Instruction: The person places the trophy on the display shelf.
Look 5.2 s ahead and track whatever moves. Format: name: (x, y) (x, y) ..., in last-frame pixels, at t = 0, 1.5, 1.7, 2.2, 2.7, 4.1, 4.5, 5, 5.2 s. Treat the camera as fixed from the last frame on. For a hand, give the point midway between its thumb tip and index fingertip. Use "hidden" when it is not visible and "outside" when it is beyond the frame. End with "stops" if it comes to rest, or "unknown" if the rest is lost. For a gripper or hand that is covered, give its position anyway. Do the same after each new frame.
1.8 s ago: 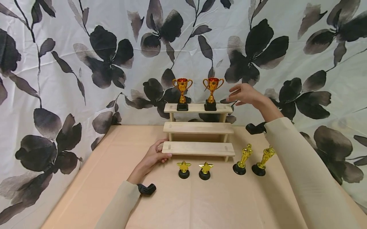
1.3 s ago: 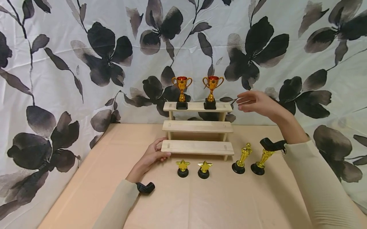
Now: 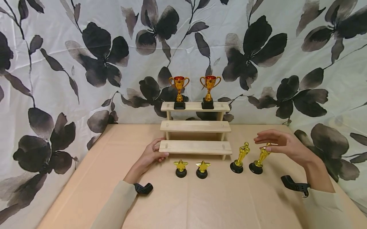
gold figure statuette on black base: (261, 160) (261, 159) (260, 159) (261, 158) (261, 158) (264, 143) (265, 139) (264, 136) (263, 134)
right hand: (267, 142) (262, 162) (262, 163) (262, 163) (261, 162) (264, 147) (265, 143) (264, 140) (263, 138)

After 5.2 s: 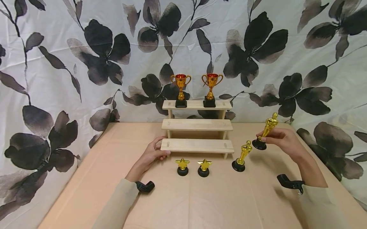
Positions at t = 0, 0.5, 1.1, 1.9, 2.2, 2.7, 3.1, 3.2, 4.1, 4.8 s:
gold figure statuette on black base: (265, 132) (263, 124) (252, 113) (233, 105) (225, 106) (216, 105) (209, 104) (207, 104) (192, 102) (185, 104)
right hand: (265, 136) (263, 128) (252, 118) (234, 112) (227, 113) (218, 112) (210, 110) (208, 110) (194, 109) (188, 111)

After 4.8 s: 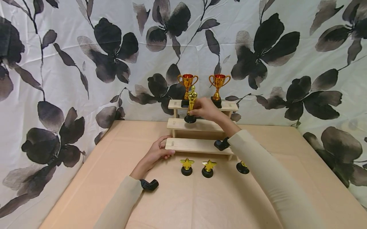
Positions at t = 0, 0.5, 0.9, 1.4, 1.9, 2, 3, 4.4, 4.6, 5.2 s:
gold figure statuette on black base: (192, 105) (190, 105) (188, 106) (188, 107) (187, 109) stops
right hand: (194, 111) (192, 112) (191, 112) (191, 113) (190, 114) stops

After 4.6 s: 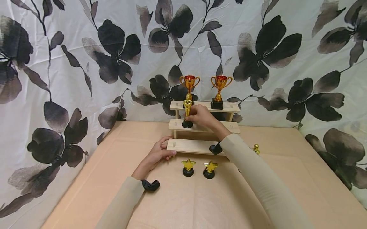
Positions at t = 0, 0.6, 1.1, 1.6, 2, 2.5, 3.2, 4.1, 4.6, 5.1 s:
right hand: (190, 117) (190, 117) (190, 117) (193, 117) (199, 119) (207, 120) (227, 126) (252, 133) (255, 141) (253, 150)

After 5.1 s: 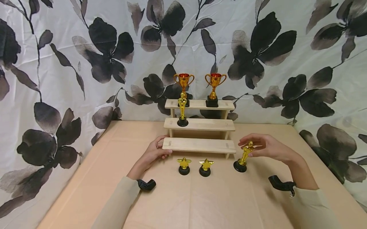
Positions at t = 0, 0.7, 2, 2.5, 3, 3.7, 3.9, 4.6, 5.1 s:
right hand: (248, 148) (247, 156) (244, 162) (244, 162) (244, 162) (245, 163) (245, 163) (244, 160) (244, 158)

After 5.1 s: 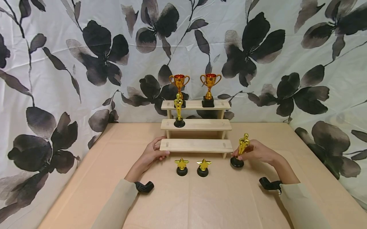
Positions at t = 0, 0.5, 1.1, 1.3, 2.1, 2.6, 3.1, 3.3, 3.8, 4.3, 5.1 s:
gold figure statuette on black base: (241, 151) (239, 147) (239, 141) (239, 138) (236, 129) (235, 120) (231, 114) (230, 112) (225, 109) (222, 108) (218, 106)
right hand: (241, 157) (239, 153) (239, 146) (239, 144) (235, 135) (234, 127) (231, 120) (229, 118) (225, 115) (223, 114) (220, 113)

